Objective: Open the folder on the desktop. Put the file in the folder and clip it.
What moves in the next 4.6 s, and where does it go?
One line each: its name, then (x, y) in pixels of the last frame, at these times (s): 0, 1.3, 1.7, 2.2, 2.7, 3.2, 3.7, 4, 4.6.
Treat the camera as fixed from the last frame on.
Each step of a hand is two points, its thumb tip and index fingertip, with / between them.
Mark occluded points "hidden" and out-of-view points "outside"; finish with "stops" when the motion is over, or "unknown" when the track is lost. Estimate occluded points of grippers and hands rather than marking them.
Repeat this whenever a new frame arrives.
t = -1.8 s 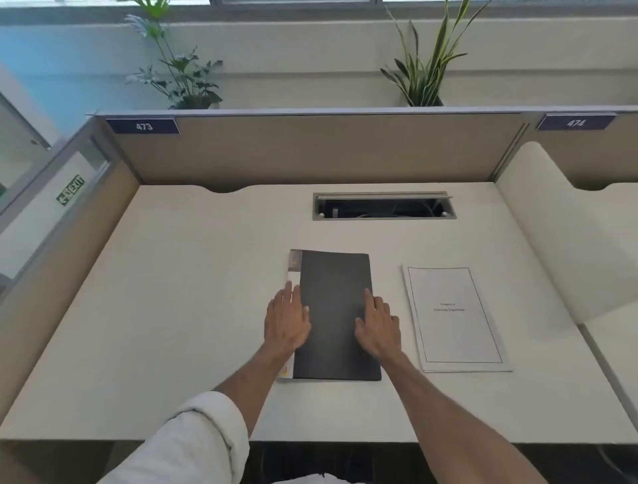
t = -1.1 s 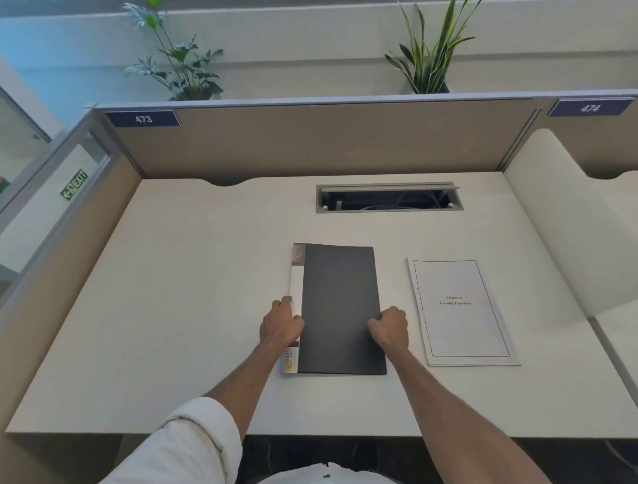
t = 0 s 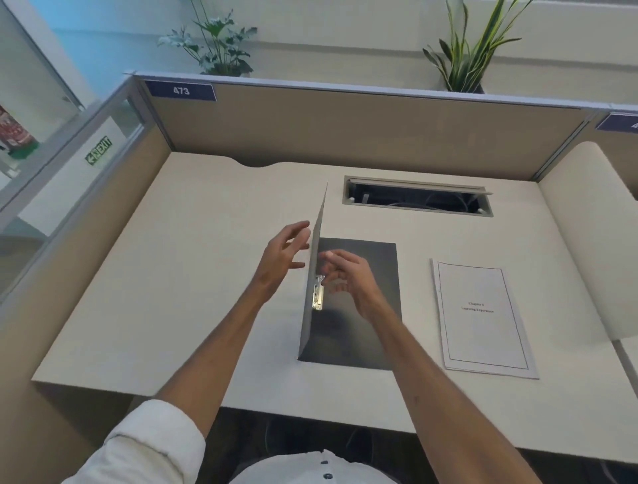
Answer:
dark gray clip folder: (347, 299) (315, 298) (307, 298) stops
left hand: (306, 229)/(307, 221) (244, 289)/(228, 263) (266, 287)/(249, 261) (314, 300)/(306, 268) (319, 298)/(309, 268) (316, 289)/(312, 269) (319, 271)/(324, 269) (317, 263)/(325, 259) (310, 279)/(320, 255)
right hand: (327, 253)/(318, 258) (264, 314)/(270, 285) (303, 298)/(303, 272) (354, 297)/(362, 273) stops

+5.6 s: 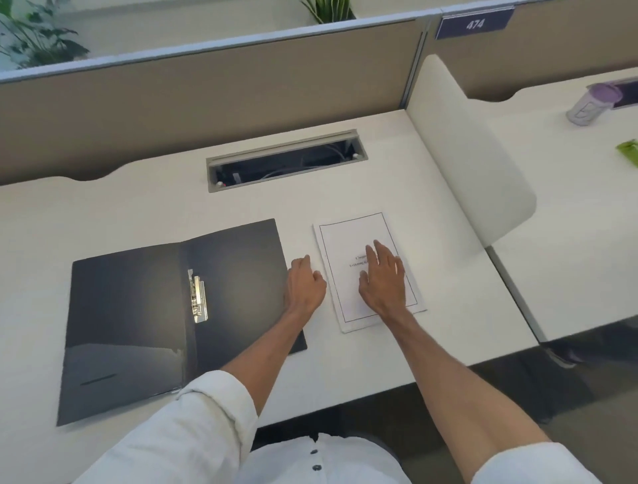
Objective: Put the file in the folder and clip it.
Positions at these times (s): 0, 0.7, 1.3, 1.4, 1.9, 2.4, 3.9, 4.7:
stack of printed white pages: (366, 269) (367, 270) (358, 260) (349, 256) (273, 277) (246, 291) (239, 295) (239, 294)
left hand: (313, 274)/(309, 263) (329, 275)/(323, 268) (317, 266)/(304, 254) (309, 263)/(296, 254) (227, 300)/(225, 286) (188, 330)/(199, 317) (192, 333)/(196, 320) (226, 362)/(199, 313)
right hand: (368, 270)/(373, 245) (397, 265)/(409, 258) (391, 258)/(390, 250) (383, 256)/(383, 249) (306, 272)/(302, 262) (279, 286)/(278, 273) (279, 283)/(283, 276) (240, 252)/(228, 238)

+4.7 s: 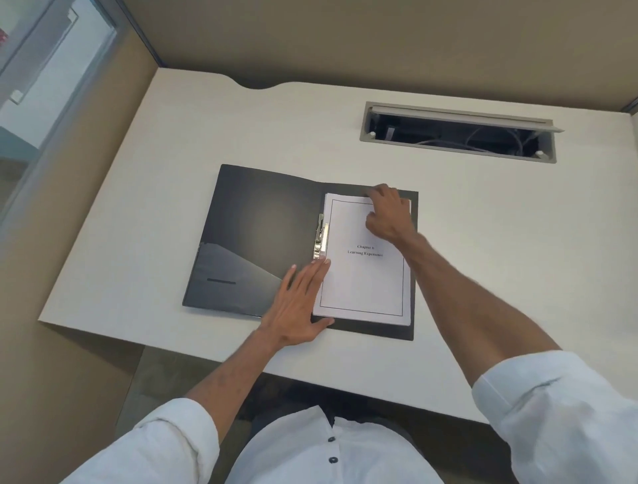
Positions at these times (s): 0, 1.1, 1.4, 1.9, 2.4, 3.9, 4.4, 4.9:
left hand: (335, 318)/(325, 262) (332, 315)/(335, 270) (316, 280)/(308, 261) (309, 274)/(313, 275) (311, 278)/(316, 275) (307, 225)/(310, 206) (317, 219)/(320, 213) (317, 254)/(319, 248)
right hand: (380, 216)/(371, 197) (372, 207)/(361, 194) (406, 219)/(397, 201) (424, 282)/(415, 271) (417, 289)/(411, 282) (356, 271)/(356, 234) stops

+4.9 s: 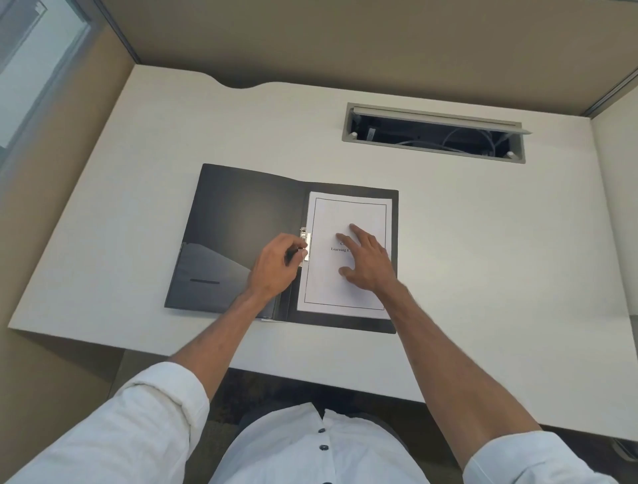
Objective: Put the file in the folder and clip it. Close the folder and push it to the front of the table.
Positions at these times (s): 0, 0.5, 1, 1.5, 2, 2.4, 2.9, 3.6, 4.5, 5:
dark gray clip folder: (293, 247) (293, 247) (293, 247) (293, 247) (293, 247) (288, 251) (288, 253) (352, 256) (351, 255) (325, 240)
left hand: (302, 252)/(304, 246) (299, 253)/(286, 226) (301, 258)/(292, 227) (288, 257)/(283, 229) (210, 243)/(193, 222) (184, 238)/(178, 224) (193, 206)/(211, 197) (352, 256)/(347, 224) (336, 273)/(331, 241) (307, 261)/(300, 229)
right hand: (342, 268)/(341, 232) (342, 268)/(341, 233) (343, 267)/(341, 233) (343, 268)/(341, 233) (292, 262)/(283, 232) (269, 265)/(262, 234) (259, 241)/(257, 231) (383, 240)/(384, 238) (377, 284)/(381, 252) (335, 269)/(345, 234)

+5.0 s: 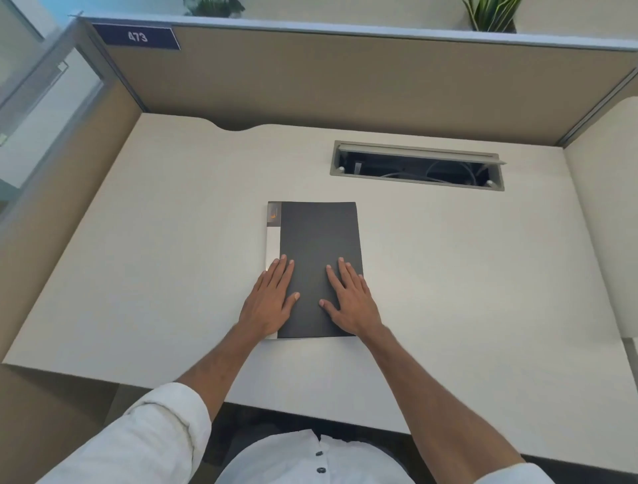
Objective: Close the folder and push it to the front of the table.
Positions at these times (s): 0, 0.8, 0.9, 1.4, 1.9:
dark gray clip folder: (314, 268) (281, 211) (281, 205) (288, 184) (289, 178)
left hand: (296, 289)/(288, 259) (255, 220)/(251, 196) (255, 213)/(253, 189) (260, 188)/(261, 165) (263, 182)/(262, 160)
right hand: (322, 297)/(332, 262) (278, 228)/(290, 201) (278, 221)/(291, 195) (282, 198)/(296, 174) (284, 191)/(298, 168)

